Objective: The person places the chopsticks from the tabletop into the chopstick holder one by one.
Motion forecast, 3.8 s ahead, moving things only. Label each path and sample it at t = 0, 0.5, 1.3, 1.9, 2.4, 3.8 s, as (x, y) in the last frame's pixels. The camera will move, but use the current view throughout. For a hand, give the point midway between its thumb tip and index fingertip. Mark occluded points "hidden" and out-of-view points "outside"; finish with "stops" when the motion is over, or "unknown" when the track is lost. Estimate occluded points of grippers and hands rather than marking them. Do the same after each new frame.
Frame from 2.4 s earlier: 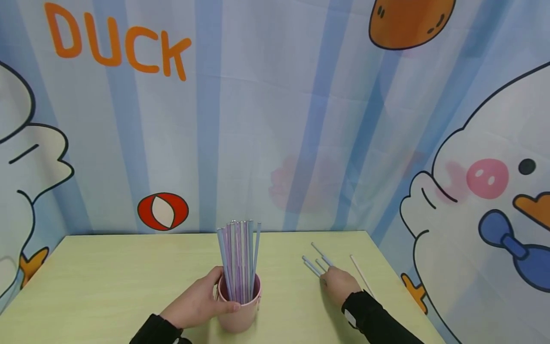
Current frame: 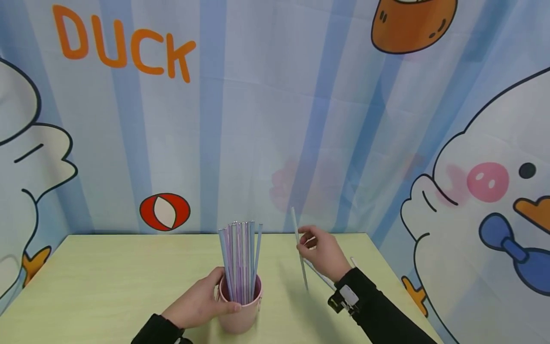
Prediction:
pale green chopstick: (300, 248) (287, 227) (267, 243) (261, 255) (259, 259) (258, 261)
right hand: (295, 234) (289, 209) (270, 223) (262, 243) (260, 249) (313, 256)

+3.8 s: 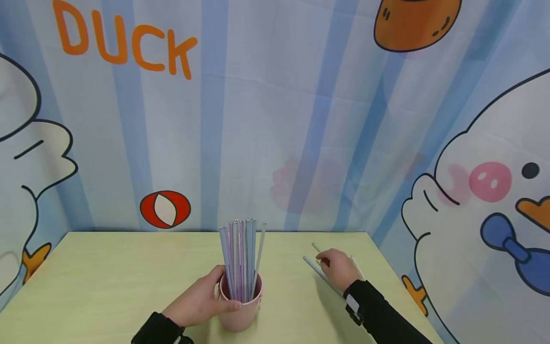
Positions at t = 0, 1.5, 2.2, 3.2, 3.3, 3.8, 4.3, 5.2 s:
blue chopstick: (333, 287) (331, 288) (315, 292) (291, 242) (290, 237) (278, 234) (269, 244) (259, 257)
right hand: (314, 255) (315, 269) (302, 271) (290, 219) (291, 214) (285, 209) (273, 223) (261, 246)

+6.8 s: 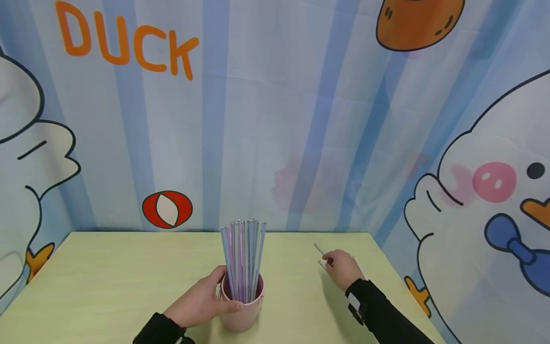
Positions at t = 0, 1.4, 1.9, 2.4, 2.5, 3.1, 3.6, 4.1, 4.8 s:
pale green chopstick: (348, 292) (340, 295) (325, 298) (317, 296) (315, 295) (302, 258) (291, 224) (275, 234) (263, 252)
right hand: (319, 255) (321, 271) (307, 275) (298, 271) (297, 266) (296, 229) (293, 206) (279, 211) (267, 233)

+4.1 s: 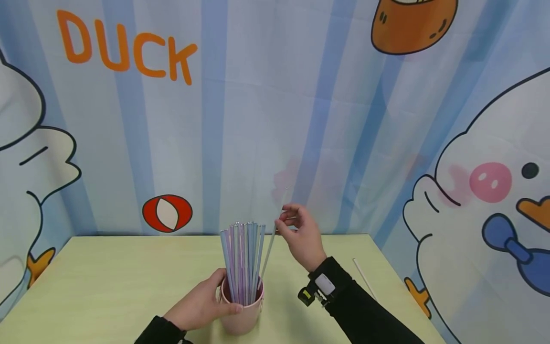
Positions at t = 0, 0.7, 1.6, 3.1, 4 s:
pale green chopstick: (273, 236) (262, 255) (260, 262) stops
right hand: (278, 213) (266, 235) (263, 247) (338, 278) (337, 283)

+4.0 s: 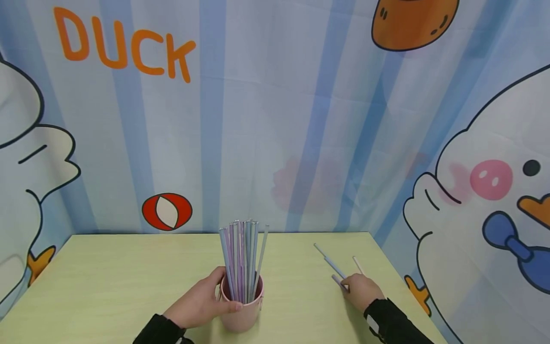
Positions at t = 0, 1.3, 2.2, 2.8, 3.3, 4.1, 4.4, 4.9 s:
purple chopstick: (360, 308) (322, 297) (293, 240) (280, 234) (268, 247) (261, 259) stops
right hand: (337, 281) (303, 262) (301, 206) (288, 207) (275, 220) (265, 239) (263, 242) (263, 245)

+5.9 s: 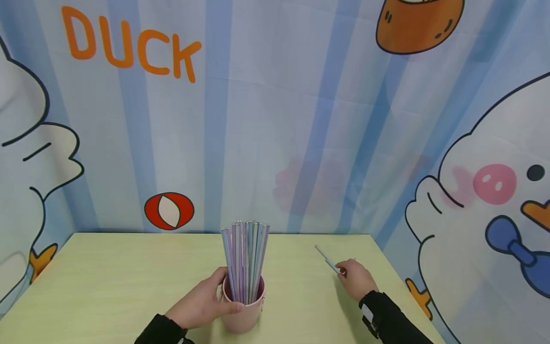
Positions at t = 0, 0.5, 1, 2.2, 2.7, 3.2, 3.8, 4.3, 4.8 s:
blue chopstick: (357, 292) (357, 292) (356, 293) (334, 301) (327, 293) (311, 270) (296, 239) (283, 235) (272, 244)
right hand: (332, 264) (336, 272) (336, 273) (315, 279) (308, 265) (300, 240) (296, 210) (290, 206) (278, 217)

